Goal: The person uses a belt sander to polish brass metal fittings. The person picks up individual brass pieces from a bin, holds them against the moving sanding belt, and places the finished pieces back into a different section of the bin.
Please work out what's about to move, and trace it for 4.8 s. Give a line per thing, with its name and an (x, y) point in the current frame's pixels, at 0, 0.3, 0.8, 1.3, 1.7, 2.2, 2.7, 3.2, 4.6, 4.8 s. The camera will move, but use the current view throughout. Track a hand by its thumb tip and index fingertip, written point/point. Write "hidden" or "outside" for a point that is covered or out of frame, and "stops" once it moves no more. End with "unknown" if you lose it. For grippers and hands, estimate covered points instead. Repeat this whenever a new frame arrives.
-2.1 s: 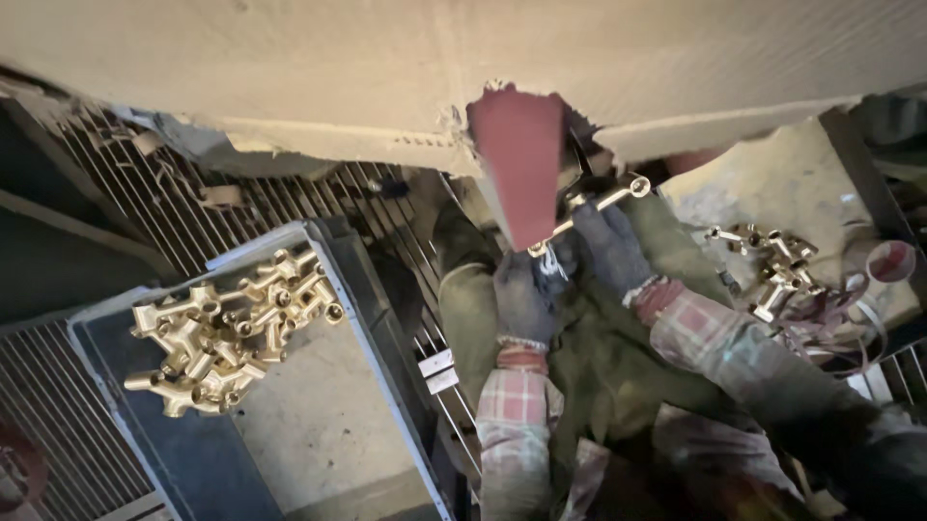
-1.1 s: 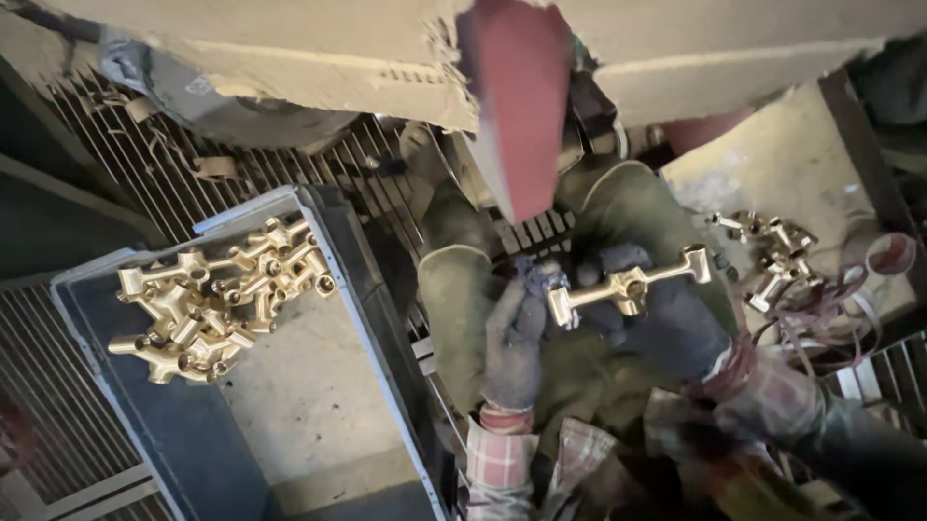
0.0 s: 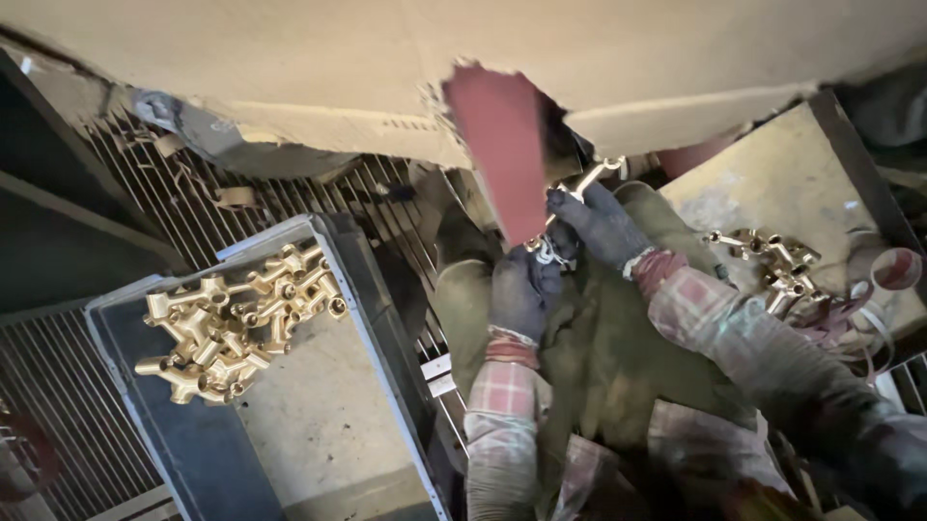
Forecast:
three-port brass fitting: (571, 200) (573, 208) (583, 216) (670, 309) (829, 289) (773, 257) hidden hidden hidden hidden
bunch of brass fittings: (294, 288) (294, 288) (294, 288) (294, 288) (294, 288) (294, 288) (294, 288) (339, 310) (383, 399) (392, 415)
left hand: (527, 243)/(549, 244) (519, 252)/(541, 253) (519, 247)/(539, 258) (569, 295)/(590, 269) (614, 302)/(631, 297) (581, 281)/(599, 268) (386, 351)/(398, 330) (386, 318)/(381, 342) (339, 338)/(320, 344) (362, 378)/(344, 375)
right hand: (559, 204)/(558, 212) (558, 209)/(557, 216) (571, 219)/(566, 245) (644, 330)/(651, 294) (802, 310)/(837, 281) (765, 237)/(791, 213) (603, 360)/(590, 331) (601, 311)/(596, 287) (602, 294)/(599, 272) (604, 306)/(599, 287)

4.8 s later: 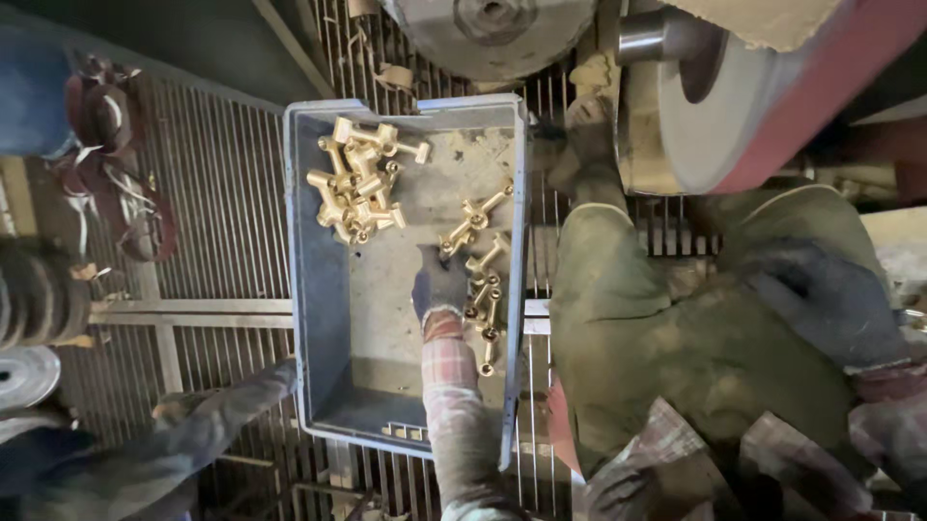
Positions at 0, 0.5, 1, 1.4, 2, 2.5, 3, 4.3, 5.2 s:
three-port brass fitting: (477, 219) (477, 219) (463, 220) (421, 344) (698, 364) (773, 370) (815, 229) (793, 187) (808, 254)
bunch of brass fittings: (484, 297) (458, 314) (471, 302) stops
left hand: (457, 254)/(437, 245) (472, 321)/(457, 298) (482, 200)/(472, 193) (441, 303)/(424, 290) (599, 330)/(576, 308) (682, 339)/(669, 304) (682, 208)/(686, 201) (665, 185)/(666, 176) (720, 238)/(711, 212)
right hand: (757, 284)/(757, 263) (782, 286)/(778, 272) (774, 282)/(782, 260) (709, 348)/(712, 289) (694, 376)/(680, 342) (680, 389)/(673, 368) (680, 270)/(674, 240) (677, 240)/(665, 197) (723, 288)/(706, 249)

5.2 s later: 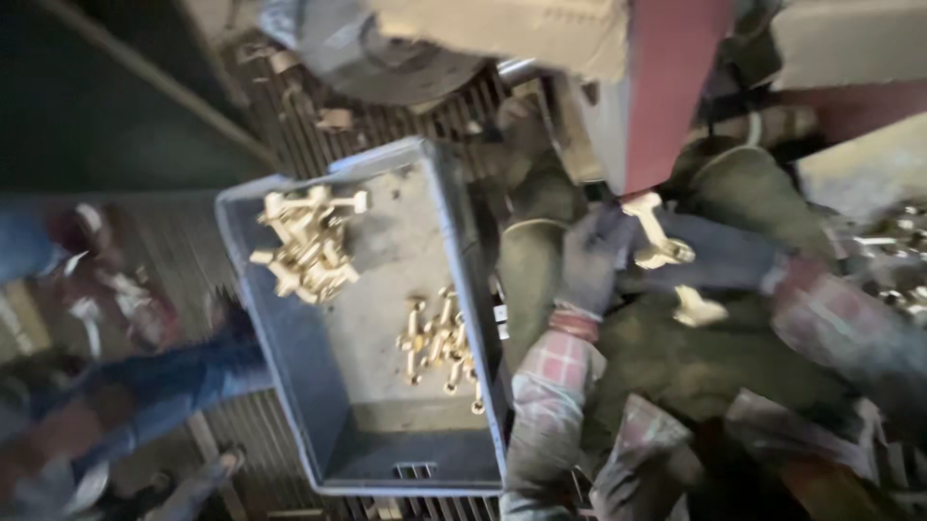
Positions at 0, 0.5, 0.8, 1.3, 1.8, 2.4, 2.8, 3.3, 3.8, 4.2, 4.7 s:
three-port brass fitting: (666, 253) (678, 358) (638, 297) (623, 222) (622, 224) (614, 235) (628, 259) (651, 297) (682, 348) (656, 321) (686, 170)
left hand: (634, 234)/(622, 212) (665, 351)/(638, 316) (620, 286)/(614, 251) (599, 203)/(603, 188) (600, 195)/(600, 183) (587, 204)/(590, 191) (575, 301)/(572, 287) (565, 363)/(547, 341) (581, 403)/(551, 361) (548, 382)/(563, 340) (611, 214)/(639, 212)
right hand: (650, 279)/(630, 244) (688, 402)/(658, 340) (625, 328)/(612, 286) (610, 247)/(600, 224) (607, 259)/(594, 228) (597, 256)/(580, 217) (518, 376)/(500, 343) (480, 407)/(477, 378) (537, 386)/(519, 361) (649, 365)/(615, 308) (672, 186)/(665, 173)

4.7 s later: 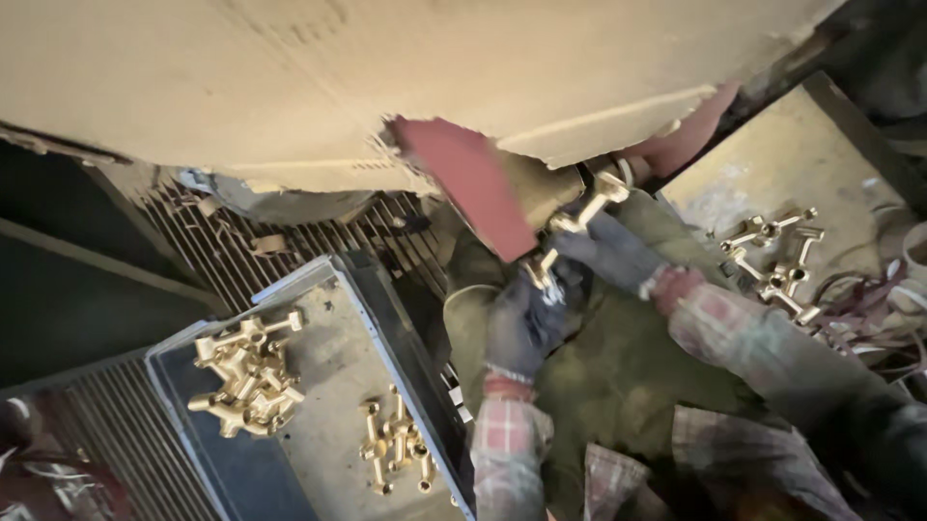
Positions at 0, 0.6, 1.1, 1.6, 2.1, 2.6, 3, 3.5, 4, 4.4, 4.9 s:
three-port brass fitting: (571, 226) (578, 221) (644, 313) (644, 315) (664, 326) (570, 229) (577, 225) (585, 227) (633, 295) (626, 318) (552, 308)
left hand: (522, 276)/(546, 267) (522, 252)/(540, 252) (553, 336)/(553, 307) (555, 341)/(565, 329) (559, 381)/(571, 347) (527, 272)/(547, 266) (522, 259)/(540, 264) (538, 254)/(553, 261) (564, 336)/(565, 309) (557, 339)/(553, 310) (524, 282)/(523, 269)
right hand: (563, 241)/(559, 230) (567, 221)/(562, 228) (625, 339)/(616, 278) (646, 299)/(613, 294) (687, 342)/(678, 319) (563, 234)/(558, 242) (576, 225)/(569, 224) (576, 234)/(570, 237) (637, 320)/(599, 272) (606, 333)/(596, 309) (545, 338)/(530, 312)

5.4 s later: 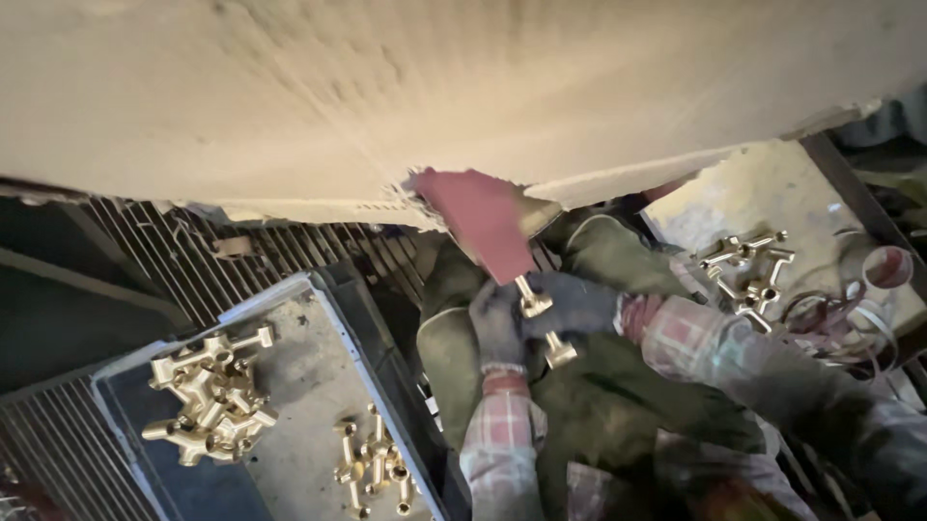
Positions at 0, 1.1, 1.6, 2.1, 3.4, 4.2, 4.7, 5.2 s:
three-port brass fitting: (535, 304) (548, 298) (592, 318) (612, 407) (547, 312) (551, 305) (541, 286) (565, 388)
left hand: (520, 277)/(518, 264) (519, 271)/(519, 263) (553, 304)/(548, 298) (608, 386)/(577, 353) (518, 288)/(517, 277) (526, 284)/(521, 275) (520, 283)/(518, 271) (581, 402)/(535, 359)
right hand: (526, 327)/(515, 313) (546, 324)/(524, 301) (576, 350)/(553, 327) (609, 450)/(582, 418) (541, 341)/(527, 313) (547, 338)/(527, 316) (531, 316)/(520, 298) (587, 415)/(560, 378)

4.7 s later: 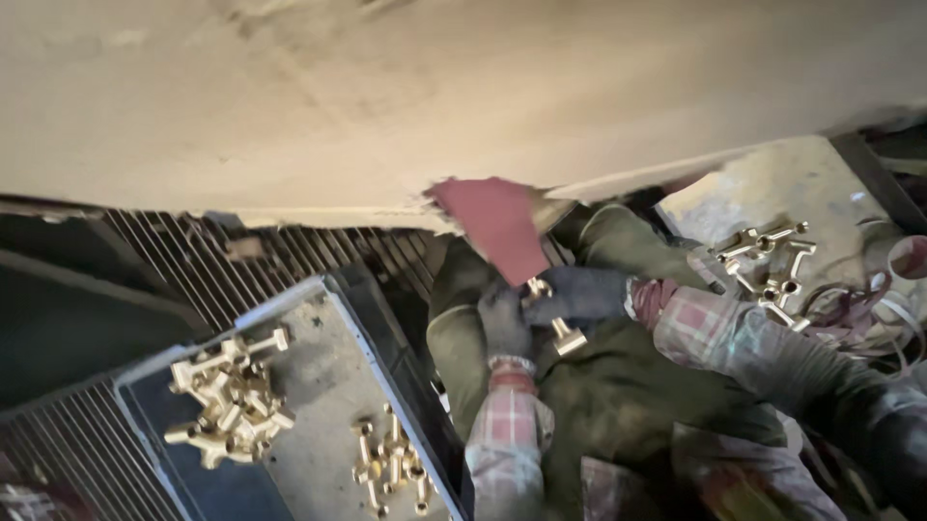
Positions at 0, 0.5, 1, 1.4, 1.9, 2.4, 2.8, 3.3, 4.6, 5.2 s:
three-port brass fitting: (542, 292) (565, 394) (596, 352) (617, 344) (597, 290) (555, 241) (578, 246) (619, 298) (632, 344) (571, 226)
left hand: (521, 289)/(519, 277) (581, 409)/(534, 366) (597, 402)/(543, 375) (531, 407)/(545, 360) (534, 327)/(556, 306) (525, 276)/(543, 276) (525, 275)/(547, 279) (543, 322)/(557, 300) (568, 389)/(577, 360) (541, 269)/(556, 270)
right hand: (532, 322)/(521, 304) (587, 421)/(560, 384) (613, 399)/(563, 363) (632, 371)/(585, 328) (597, 314)/(570, 291) (553, 231)/(552, 242) (575, 249)/(570, 254) (623, 329)/(608, 292) (626, 385)/(603, 341) (568, 229)/(565, 224)

